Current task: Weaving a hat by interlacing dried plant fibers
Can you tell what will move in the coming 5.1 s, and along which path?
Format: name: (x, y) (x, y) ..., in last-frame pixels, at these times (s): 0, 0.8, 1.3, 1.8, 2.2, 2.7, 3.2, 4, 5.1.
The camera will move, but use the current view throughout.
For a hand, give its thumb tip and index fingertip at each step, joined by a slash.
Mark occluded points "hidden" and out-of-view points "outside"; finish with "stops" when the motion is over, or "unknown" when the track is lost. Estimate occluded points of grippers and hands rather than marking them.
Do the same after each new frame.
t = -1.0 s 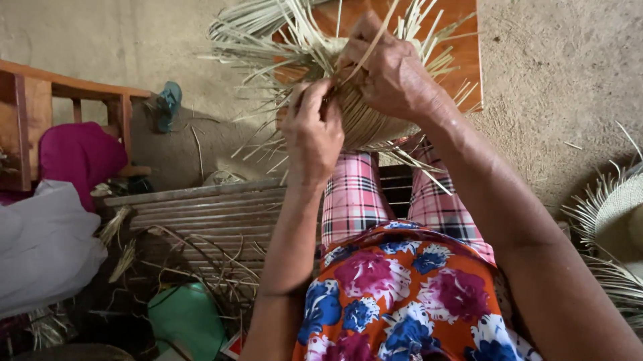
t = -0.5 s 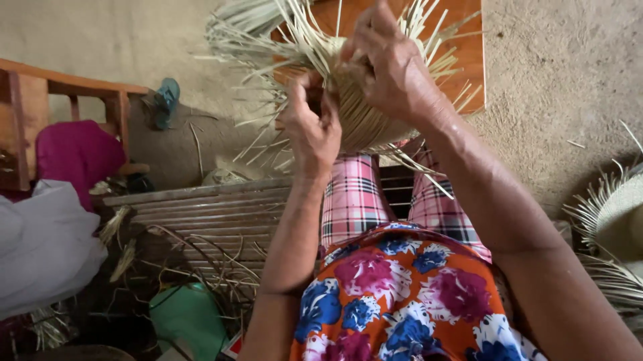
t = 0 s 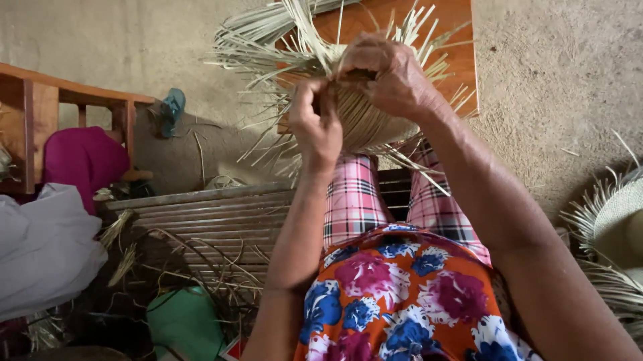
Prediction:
left hand: (331, 88)/(330, 86) (328, 81)/(326, 81) (330, 86)/(330, 80) (336, 81)/(333, 80) (333, 86)/(331, 75) (331, 80)/(320, 69) (334, 80)/(326, 71) (327, 70)/(321, 66) (329, 82)/(324, 68)
right hand: (343, 71)/(340, 75) (357, 51)/(359, 61) (339, 67)/(338, 66) (352, 68)/(327, 72) (346, 63)/(349, 63) (337, 59)/(341, 60) (336, 66)/(335, 64) (342, 59)/(335, 58) (343, 58)/(340, 63)

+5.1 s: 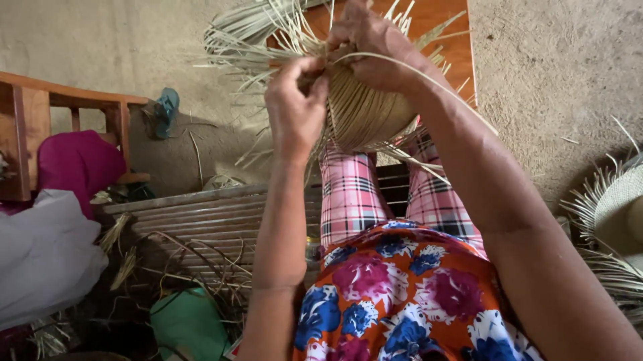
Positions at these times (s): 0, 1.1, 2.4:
left hand: (324, 78)/(319, 63) (319, 63)/(313, 60) (316, 56)/(315, 64)
right hand: (339, 52)/(335, 57) (333, 52)/(330, 46) (338, 43)/(343, 46)

